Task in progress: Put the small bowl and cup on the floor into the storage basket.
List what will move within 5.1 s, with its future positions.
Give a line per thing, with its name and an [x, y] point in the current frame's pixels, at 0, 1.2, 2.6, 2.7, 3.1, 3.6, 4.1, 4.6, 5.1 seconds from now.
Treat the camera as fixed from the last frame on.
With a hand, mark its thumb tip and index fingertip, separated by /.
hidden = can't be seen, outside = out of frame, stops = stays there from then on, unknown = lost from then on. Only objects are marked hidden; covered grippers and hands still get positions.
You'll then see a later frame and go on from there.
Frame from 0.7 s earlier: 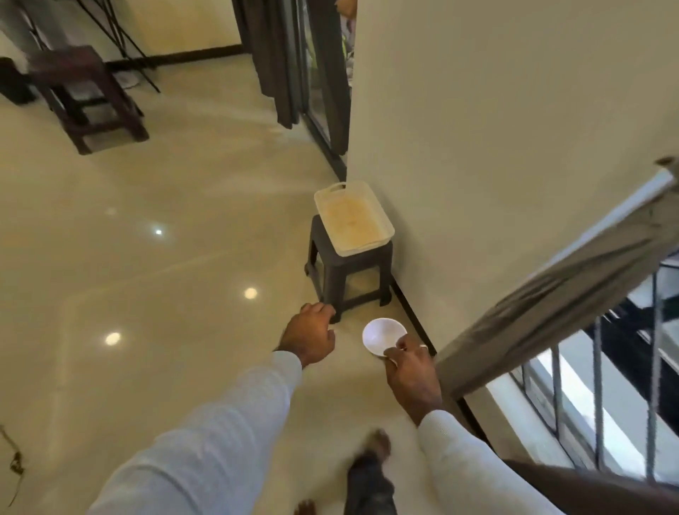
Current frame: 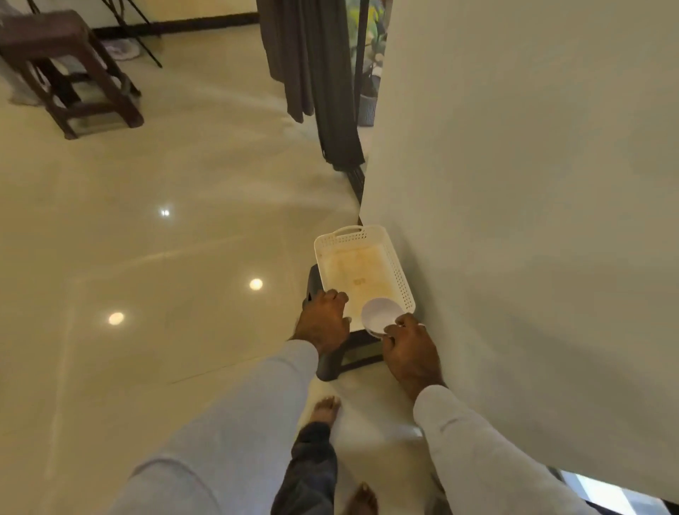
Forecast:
small white bowl: [381, 315] [365, 299] [371, 304] stops
clear glass cup: hidden hidden [528, 507] [528, 507] [528, 507] [532, 506] outside outside outside
left hand: [348, 318]/[345, 299] [346, 290]/[347, 275] outside outside outside [530, 512]/[530, 485] outside outside outside
right hand: [388, 338]/[388, 335] [365, 308]/[372, 307] outside outside outside outside outside outside outside

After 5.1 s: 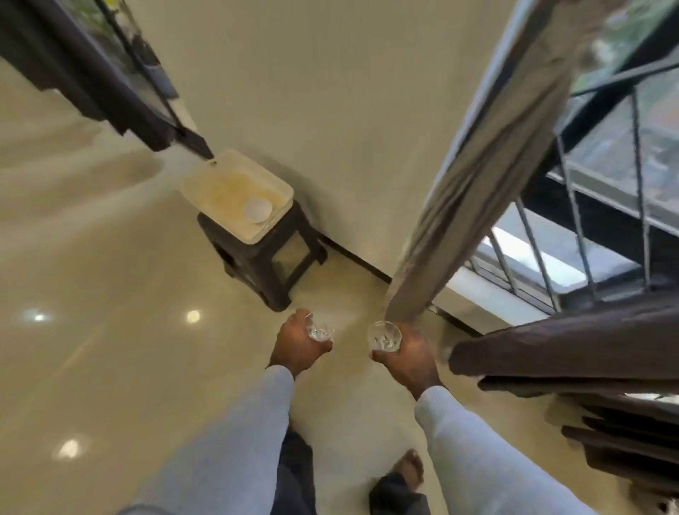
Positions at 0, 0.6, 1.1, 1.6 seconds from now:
clear glass cup: [319, 329] [171, 261] [168, 178] [207, 163]
clear glass cup: [384, 338] [233, 251] [222, 174] [239, 182]
left hand: [336, 345]/[313, 317] [188, 276]/[169, 259] [180, 190]/[165, 171] [206, 176]/[215, 158]
right hand: [372, 356]/[386, 332] [218, 266]/[243, 241] [204, 183]/[230, 171] [227, 190]/[249, 182]

